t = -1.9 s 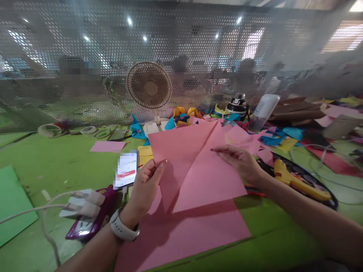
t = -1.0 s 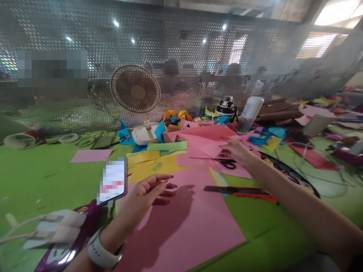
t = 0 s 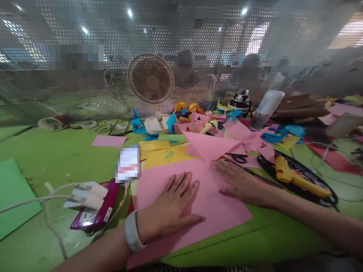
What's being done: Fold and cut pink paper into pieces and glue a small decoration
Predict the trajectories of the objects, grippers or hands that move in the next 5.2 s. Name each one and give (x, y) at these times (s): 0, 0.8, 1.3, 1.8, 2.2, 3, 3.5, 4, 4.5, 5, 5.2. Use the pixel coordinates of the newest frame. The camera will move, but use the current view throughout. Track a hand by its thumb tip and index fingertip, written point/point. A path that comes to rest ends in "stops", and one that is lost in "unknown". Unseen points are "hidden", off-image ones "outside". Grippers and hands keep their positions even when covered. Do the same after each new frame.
pink rectangular paper sheet: (190, 202) (194, 199) (266, 226) (215, 189) (208, 187) (207, 189) (205, 186) (198, 184) (197, 181) stops
red and black utility knife: (258, 176) (266, 180) stops
left hand: (202, 223)/(200, 183) (214, 255)/(219, 204) (205, 242)/(236, 239) unknown
right hand: (222, 195)/(213, 167) (242, 220)/(224, 206) (285, 192)/(267, 194) (221, 170)/(223, 173) (214, 165)/(214, 167) (208, 187)/(201, 163) (212, 189)/(201, 168) (219, 221)/(202, 181) (217, 215)/(204, 173) (217, 215)/(204, 173) (219, 217)/(204, 175)

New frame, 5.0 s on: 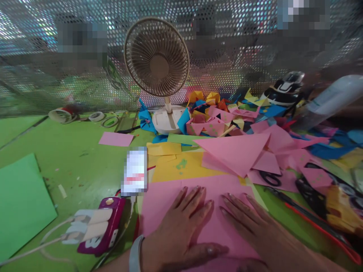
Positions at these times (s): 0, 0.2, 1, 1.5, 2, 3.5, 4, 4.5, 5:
pink rectangular paper sheet: (217, 216) (217, 216) (218, 211) (216, 208) (217, 205) (215, 215) (216, 217) (216, 217) (216, 220)
left hand: (218, 259)/(215, 203) (219, 260)/(216, 203) (216, 250)/(215, 201) (215, 246)/(217, 201) (214, 244)/(216, 200) unknown
right hand: (240, 268)/(227, 213) (241, 270)/(226, 213) (243, 270)/(223, 210) (245, 271)/(224, 207) (243, 263)/(225, 206) (240, 248)/(225, 215) (240, 247)/(223, 216) (241, 258)/(224, 217) outside/(223, 215)

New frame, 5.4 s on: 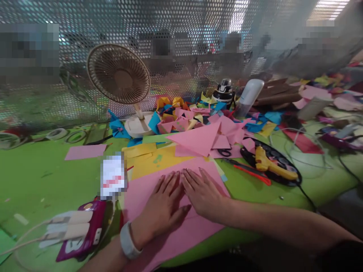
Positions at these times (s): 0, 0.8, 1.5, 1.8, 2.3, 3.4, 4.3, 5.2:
pink rectangular paper sheet: (183, 187) (192, 191) (193, 188) (193, 187) (193, 191) (175, 186) (171, 183) (165, 179)
red and black utility knife: (249, 170) (249, 170) (249, 170) (249, 170) (249, 170) (249, 170) (241, 167) (220, 168)
left hand: (188, 209)/(187, 181) (190, 212)/(188, 181) (220, 212)/(206, 210) (221, 217)/(203, 212) (192, 222)/(172, 230) (191, 225)/(183, 186) (188, 226)/(180, 185) (183, 216)/(177, 181)
right hand: (189, 195)/(182, 177) (217, 208)/(205, 182) (217, 208)/(206, 183) unknown

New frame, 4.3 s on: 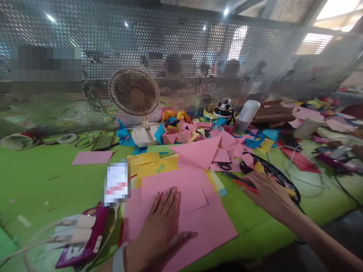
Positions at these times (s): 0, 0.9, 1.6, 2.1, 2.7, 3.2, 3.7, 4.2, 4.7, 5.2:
pink rectangular paper sheet: (175, 193) (169, 189) (170, 185) (170, 186) (170, 184) (170, 184) (169, 184) (169, 185) (168, 184) (172, 182)
red and black utility knife: (243, 182) (220, 181) (224, 188) (224, 189) (222, 191) (217, 192) (216, 194) (215, 195) (211, 198) (212, 194)
left hand: (189, 239)/(183, 196) (184, 228)/(180, 191) (189, 231)/(189, 195) (189, 236)/(188, 198) unknown
right hand: (242, 187)/(243, 185) (231, 186)/(226, 181) (230, 193)/(221, 181) (229, 194)/(220, 182) (225, 196)/(219, 188) (218, 197)/(212, 188) (217, 200)/(212, 192) (217, 200)/(212, 194) (214, 203)/(209, 197) (214, 200)/(208, 193)

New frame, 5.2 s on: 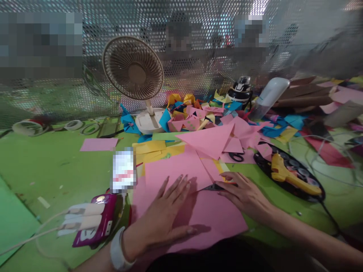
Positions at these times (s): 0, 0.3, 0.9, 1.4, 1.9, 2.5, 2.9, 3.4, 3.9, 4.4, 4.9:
pink rectangular paper sheet: (177, 174) (179, 173) (180, 172) (181, 171) (179, 170) (179, 170) (180, 171) (179, 170) (179, 169) stops
red and black utility knife: (220, 187) (218, 183) (218, 182) (213, 186) (219, 181) (210, 183) (208, 183) (206, 184) (204, 187) (208, 183) (208, 180)
right hand: (222, 191)/(215, 184) (222, 188)/(215, 181) (221, 186)/(214, 179) (218, 189)/(212, 183) (223, 185)/(217, 178) (207, 188)/(205, 182) (206, 188)/(203, 181) (205, 189)/(202, 183) (203, 191)/(200, 185) (208, 185)/(205, 180) (208, 184)/(205, 179)

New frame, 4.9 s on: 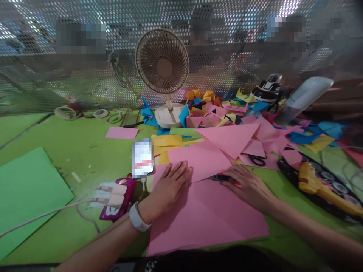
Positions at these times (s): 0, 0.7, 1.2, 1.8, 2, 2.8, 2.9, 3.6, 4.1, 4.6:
red and black utility knife: (226, 178) (222, 182) (219, 182) (218, 184) (218, 183) (213, 187) (214, 188) (209, 187) (204, 188) (244, 180)
right hand: (225, 182)/(222, 176) (220, 184)/(217, 178) (219, 185)/(216, 179) (218, 187)/(217, 181) (218, 186)/(216, 180) (212, 189)/(210, 183) (212, 189)/(210, 184) (207, 190)/(205, 184) (204, 191)/(202, 186) (246, 185)/(243, 178)

